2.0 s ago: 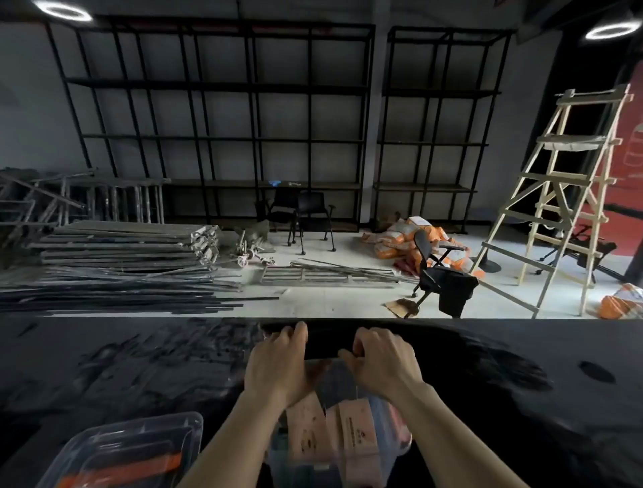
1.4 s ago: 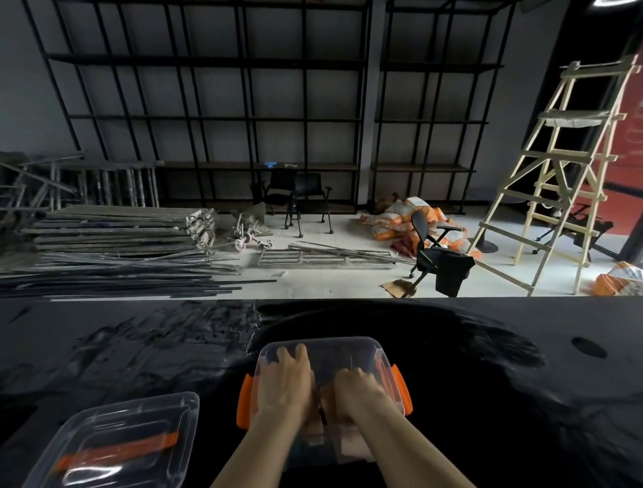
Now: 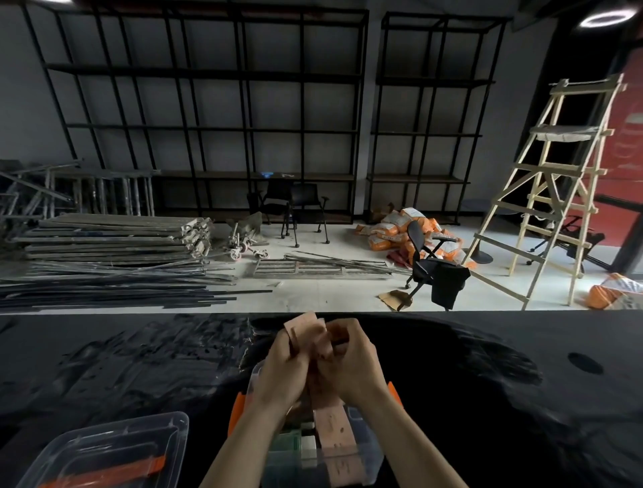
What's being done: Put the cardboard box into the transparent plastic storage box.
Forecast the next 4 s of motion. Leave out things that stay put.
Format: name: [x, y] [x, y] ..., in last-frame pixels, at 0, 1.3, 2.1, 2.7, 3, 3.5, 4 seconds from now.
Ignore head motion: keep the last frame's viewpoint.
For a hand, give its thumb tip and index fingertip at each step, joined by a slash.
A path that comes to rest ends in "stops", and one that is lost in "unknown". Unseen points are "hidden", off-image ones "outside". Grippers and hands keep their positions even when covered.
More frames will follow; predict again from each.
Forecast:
stack of flat brown cardboard boxes: [309, 340] [332, 360] [362, 362] [362, 363] [367, 359] [324, 331] [316, 328]
left hand: [316, 334]/[311, 331] [315, 346]/[324, 346] [319, 408]/[318, 392] [341, 407]/[347, 390] [329, 368]/[339, 355] [329, 343]/[331, 323] [307, 329]/[292, 314]
right hand: [321, 354]/[327, 331] [334, 356]/[332, 355] [366, 359]/[368, 349] [369, 359]/[368, 351] [370, 354]/[366, 357] [340, 347]/[328, 323] [336, 343]/[336, 332]

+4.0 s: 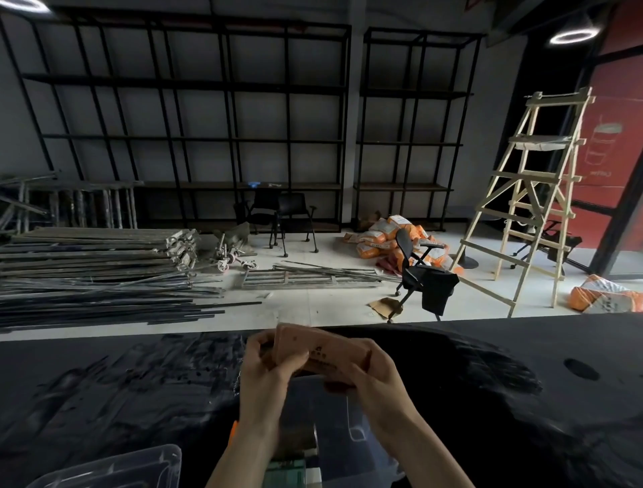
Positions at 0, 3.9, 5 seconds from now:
stack of flat brown cardboard boxes: [320, 351] [358, 461] [368, 461]
left hand: [309, 351]/[292, 336] [347, 459]/[335, 455] [359, 485]/[355, 480]
right hand: [339, 364]/[338, 352] [379, 391]/[378, 387] [373, 388]/[371, 382]

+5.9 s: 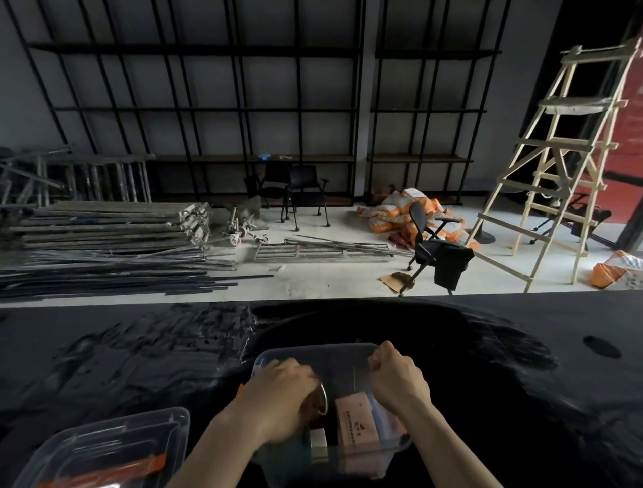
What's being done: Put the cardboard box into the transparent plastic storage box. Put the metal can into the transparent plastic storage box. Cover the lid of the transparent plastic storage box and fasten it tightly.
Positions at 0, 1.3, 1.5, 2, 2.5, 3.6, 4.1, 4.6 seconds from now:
transparent lid with orange handle: [104, 463] [104, 463] [104, 463] [104, 463] [104, 463] [115, 400] [289, 307] [331, 304]
metal can: [315, 399] [283, 391] [282, 390] [282, 388] [283, 387] [283, 394] stops
small white roll: [318, 443] [311, 435] [303, 423] [285, 434] stops
left hand: [307, 400]/[315, 395] [262, 383]/[265, 336] [263, 382]/[266, 336] [263, 383]/[266, 334] [271, 372]/[263, 332] outside [208, 313]/[209, 302] [264, 327]/[267, 299]
right hand: [378, 360]/[379, 354] [300, 434]/[313, 385] [294, 431]/[316, 374] [290, 378]/[294, 406] [291, 376]/[298, 397] [161, 379]/[167, 356] [347, 291]/[344, 285] [397, 296]/[395, 291]

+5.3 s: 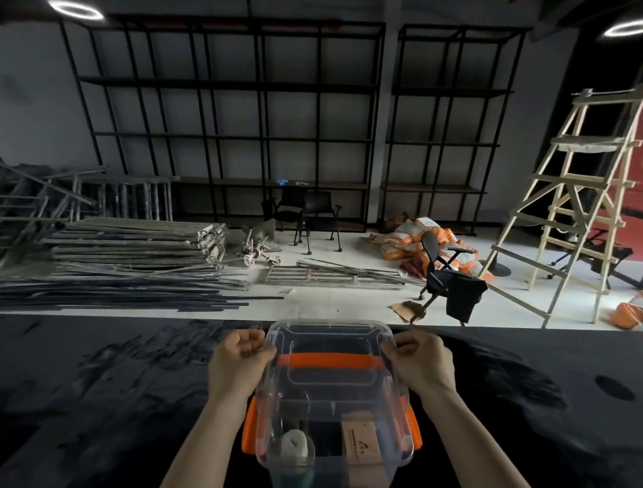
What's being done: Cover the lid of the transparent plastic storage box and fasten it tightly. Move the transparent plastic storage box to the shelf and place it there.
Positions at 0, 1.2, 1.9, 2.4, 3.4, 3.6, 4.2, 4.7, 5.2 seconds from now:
transparent storage box with orange latches: [332, 428] [332, 428] [332, 428] [331, 424] outside outside hidden hidden hidden
transparent lid with orange handle: [331, 374] [331, 396] [329, 395] [333, 395] outside outside hidden hidden hidden
stack of flat brown cardboard boxes: [362, 445] [362, 445] [362, 445] [362, 434] outside outside hidden hidden hidden
metal can: [294, 410] [294, 410] [294, 410] [298, 393] outside outside hidden hidden hidden
small white roll: [293, 445] [293, 445] [293, 445] [296, 432] outside outside hidden hidden hidden
left hand: [275, 350]/[264, 339] [279, 369]/[255, 363] [284, 372]/[263, 367] [298, 373]/[279, 352] outside/[587, 444] outside unknown
right hand: [381, 336]/[388, 343] [388, 368]/[406, 370] [392, 369]/[397, 374] [371, 374]/[389, 353] outside unknown

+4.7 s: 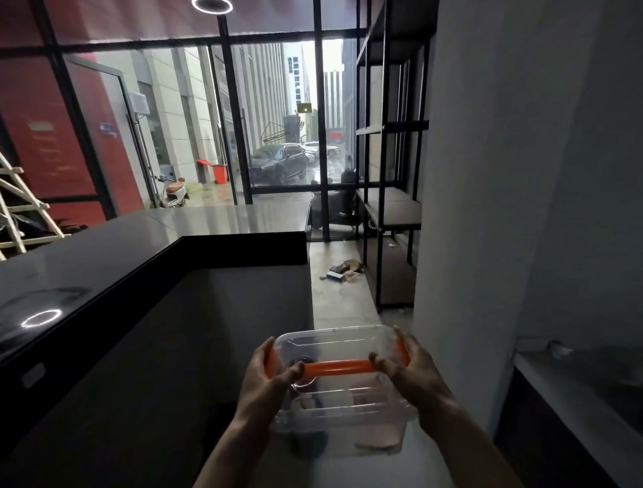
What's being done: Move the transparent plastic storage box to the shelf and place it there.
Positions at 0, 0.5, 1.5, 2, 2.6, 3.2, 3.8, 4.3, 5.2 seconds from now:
transparent storage box with orange latches: [340, 394] [338, 345] [363, 243] [368, 220] [349, 201] [338, 190] [340, 185] [366, 188] [384, 201]
transparent lid with orange handle: [338, 368] [337, 324] [363, 229] [367, 210] [348, 193] [337, 183] [340, 179] [366, 180] [384, 193]
stack of flat brown cardboard boxes: [375, 413] [367, 363] [378, 255] [378, 230] [357, 208] [344, 196] [346, 190] [371, 191] [385, 204]
metal can: [303, 374] [311, 326] [349, 230] [357, 210] [340, 193] [331, 183] [334, 178] [363, 181] [385, 195]
small white roll: [304, 405] [312, 350] [350, 244] [358, 220] [340, 201] [331, 189] [334, 185] [361, 188] [381, 202]
left hand: [304, 366]/[277, 333] [310, 320]/[290, 299] [351, 227]/[338, 219] [359, 207]/[347, 203] [340, 191]/[331, 188] [332, 180]/[324, 179] [335, 177]/[331, 175] [362, 178]/[362, 176] [382, 192]/[385, 192]
right hand: [370, 353]/[394, 322] [359, 312]/[380, 293] [377, 223]/[388, 217] [378, 205]/[385, 201] [355, 190]/[361, 187] [344, 181]/[348, 179] [346, 176]/[352, 174] [370, 177]/[379, 177] [385, 189]/[393, 191]

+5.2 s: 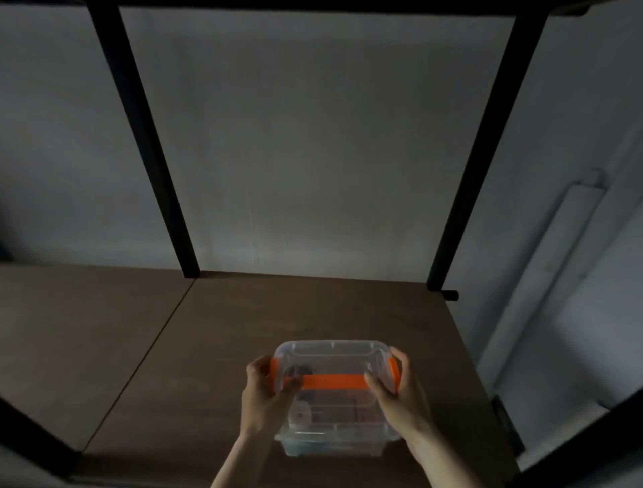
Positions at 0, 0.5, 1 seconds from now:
transparent storage box with orange latches: [334, 400] [334, 422] [334, 422]
transparent lid with orange handle: [334, 382] [334, 409] [335, 410]
stack of flat brown cardboard boxes: [364, 411] [357, 436] [357, 437]
metal can: [300, 378] [303, 399] [304, 397]
small white roll: [300, 413] [303, 438] [305, 437]
left hand: [305, 382]/[280, 367] [306, 410]/[282, 381] [308, 406]/[284, 376]
right hand: [362, 366]/[389, 343] [365, 395]/[392, 373] [366, 397]/[394, 373]

